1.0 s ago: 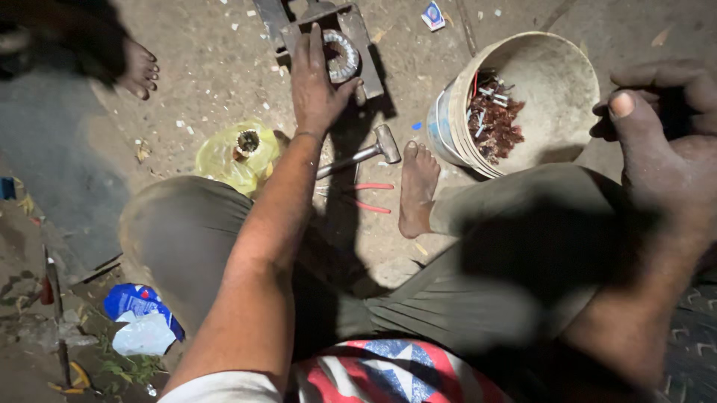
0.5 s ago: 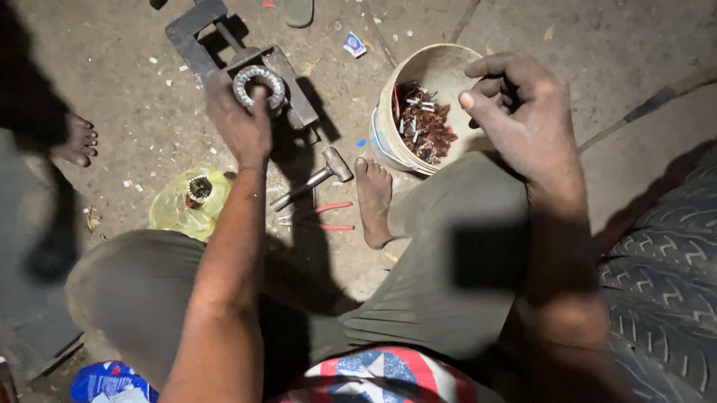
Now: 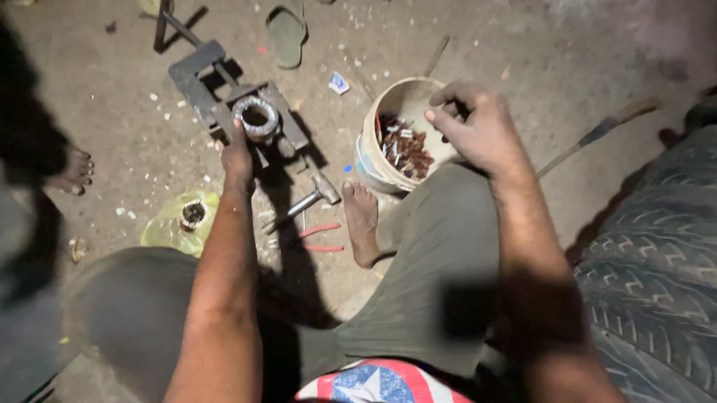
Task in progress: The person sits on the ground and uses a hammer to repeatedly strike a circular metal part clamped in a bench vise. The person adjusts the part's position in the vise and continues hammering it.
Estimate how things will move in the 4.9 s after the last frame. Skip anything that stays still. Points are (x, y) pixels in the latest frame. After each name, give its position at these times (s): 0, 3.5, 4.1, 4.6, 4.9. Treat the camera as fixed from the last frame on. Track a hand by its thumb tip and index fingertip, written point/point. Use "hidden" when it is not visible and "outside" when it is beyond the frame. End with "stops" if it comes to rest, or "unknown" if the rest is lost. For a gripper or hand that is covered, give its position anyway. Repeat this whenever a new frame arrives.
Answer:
grey bench vise: (235, 95) hidden (233, 109) stops
right hand: (431, 117)/(437, 105) (291, 216)/(301, 213) (302, 218)/(308, 218) (295, 203)/(307, 195) (325, 170)/(335, 170)

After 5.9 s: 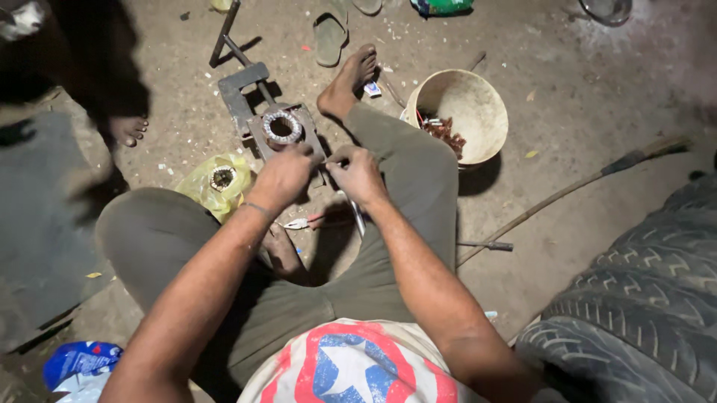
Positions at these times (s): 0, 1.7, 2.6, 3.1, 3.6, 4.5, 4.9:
metal-handled hammer: (356, 213) (358, 196) (353, 159) (348, 153) (313, 137) (351, 158) (353, 159)
left hand: (309, 165)/(317, 154) (260, 98)/(252, 99) (284, 116)/(282, 111) (288, 119)/(285, 112) (288, 131)/(289, 115) (293, 112)/(288, 108) (300, 107)/(299, 100)
right hand: (330, 160)/(331, 157) (340, 188)/(342, 191) (334, 149)/(340, 155) (326, 141)/(334, 146) (302, 122)/(312, 120) (331, 147)/(334, 150) (331, 145)/(335, 150)

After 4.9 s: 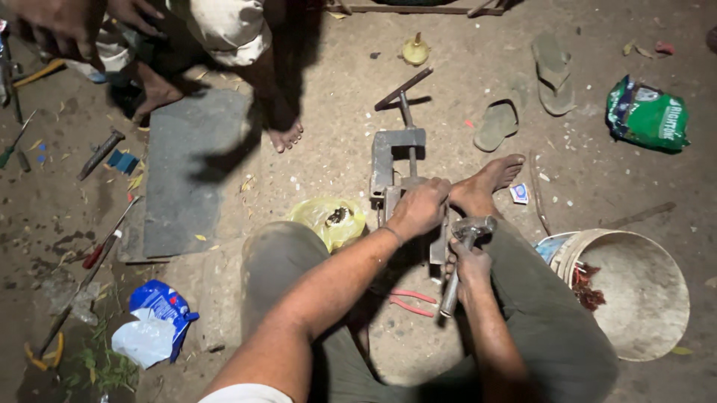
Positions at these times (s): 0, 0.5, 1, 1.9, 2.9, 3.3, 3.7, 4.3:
small thin metal punch: hidden hidden hidden hidden hidden (408, 175) (419, 191) (424, 196)
left hand: (444, 199)/(446, 191) (414, 212)/(419, 195) (417, 245)/(418, 194) (414, 236)/(425, 185) (412, 217)/(408, 179) (405, 178)/(404, 176) (422, 191)/(417, 185) (423, 197)/(419, 196)

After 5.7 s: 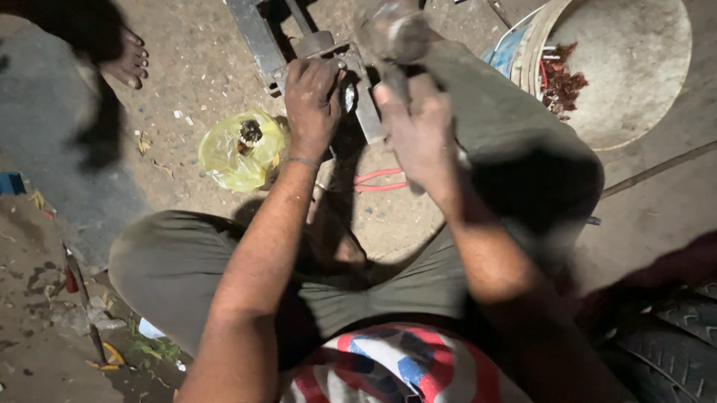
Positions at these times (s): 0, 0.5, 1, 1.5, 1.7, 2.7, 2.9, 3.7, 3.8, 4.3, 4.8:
metal-handled hammer: (399, 84) (404, 88) (410, 91) (407, 93) (403, 89) (408, 90) (404, 91) (381, 86) (396, 77) (397, 88) (410, 87)
small thin metal punch: (341, 66) (339, 66) (318, 57) (326, 57) (330, 59) (330, 55) (333, 59) (337, 60) (337, 60) (338, 62) (324, 63)
left hand: (337, 82)/(336, 61) (335, 71)/(332, 58) (305, 51)/(307, 51) (323, 65)/(319, 54) (326, 72)/(324, 56) (318, 54)/(320, 57) (325, 60)/(325, 60) (338, 72)/(333, 61) (337, 72)/(332, 61) (335, 70)/(332, 58) (315, 58)/(312, 55)
right hand: (385, 97)/(393, 102) (389, 86)/(387, 95) (398, 80)/(395, 100) (393, 84)/(393, 105) (386, 84)/(389, 99) (397, 79)/(392, 101) (391, 79)/(389, 100) (366, 87)/(376, 82) (381, 87)/(391, 81) (386, 95)/(389, 101) (399, 79)/(396, 100)

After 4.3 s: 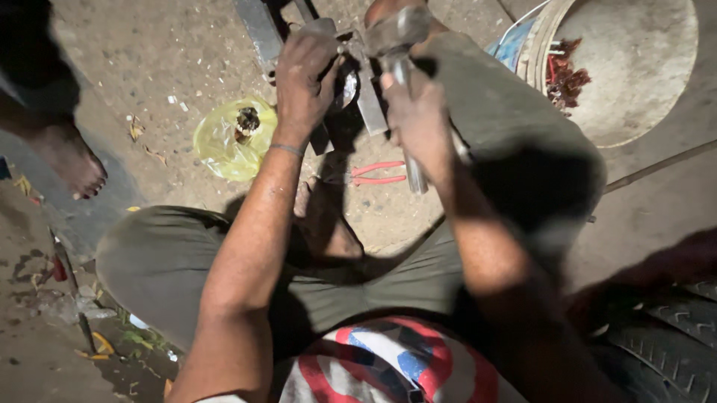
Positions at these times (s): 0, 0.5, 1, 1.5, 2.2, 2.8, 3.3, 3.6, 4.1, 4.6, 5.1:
metal-handled hammer: (401, 78) (415, 78) (413, 78) (412, 63) (422, 74) (418, 66) (406, 76) (390, 75) (426, 77) (419, 84) (417, 77)
small thin metal punch: (342, 49) (326, 50) (340, 51) (348, 55) (328, 48) (350, 55) (349, 58) (351, 57) (317, 32) (342, 48) (355, 60)
left hand: (339, 58)/(336, 45) (318, 45)/(314, 42) (337, 56)/(332, 45) (347, 67)/(345, 51) (324, 47)/(322, 40) (345, 70)/(346, 52) (344, 75)/(347, 54) (344, 75)/(346, 56) (313, 32)/(309, 25) (341, 59)/(333, 45) (355, 72)/(351, 59)
right hand: (391, 85)/(392, 92) (404, 69)/(400, 91) (401, 69)/(397, 93) (397, 74)/(399, 77) (413, 62)/(407, 87) (404, 73)/(402, 90) (395, 80)/(403, 88) (375, 80)/(385, 91) (414, 69)/(410, 95) (410, 75)/(406, 100) (400, 82)/(400, 99)

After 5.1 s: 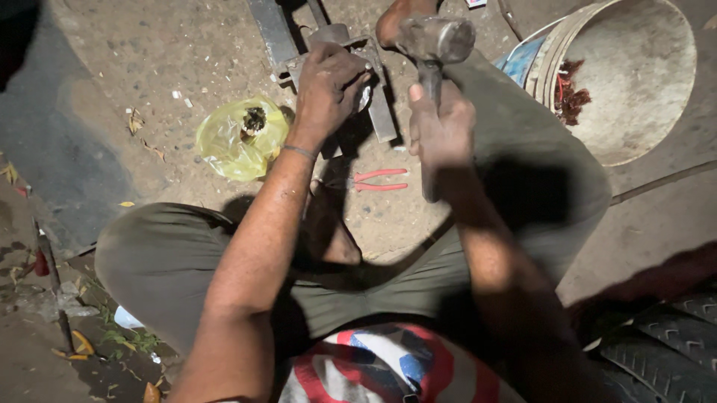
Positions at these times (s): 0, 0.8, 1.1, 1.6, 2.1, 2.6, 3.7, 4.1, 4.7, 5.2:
metal-handled hammer: (430, 87) (406, 101) (428, 90) (391, 103) (411, 90) (427, 85) (412, 88) (401, 96) (432, 88) (428, 88)
small thin metal punch: (367, 67) (367, 69) (331, 26) (337, 53) (330, 36) (354, 58) (365, 66) (364, 63) (336, 51) (352, 54)
left hand: (367, 78)/(364, 65) (362, 81)/(366, 61) (336, 44)/(334, 41) (328, 49)/(330, 40) (330, 43)/(325, 44) (353, 64)/(346, 57) (362, 73)/(359, 62) (363, 74)/(360, 61) (332, 45)/(331, 44) (356, 64)/(353, 52)
right hand: (413, 91)/(411, 108) (391, 97)/(396, 110) (412, 84)/(410, 106) (375, 106)/(373, 104) (398, 87)/(390, 86) (416, 80)/(405, 84) (397, 100)/(400, 100) (384, 103)/(389, 116) (420, 86)/(418, 108) (410, 89)/(410, 111)

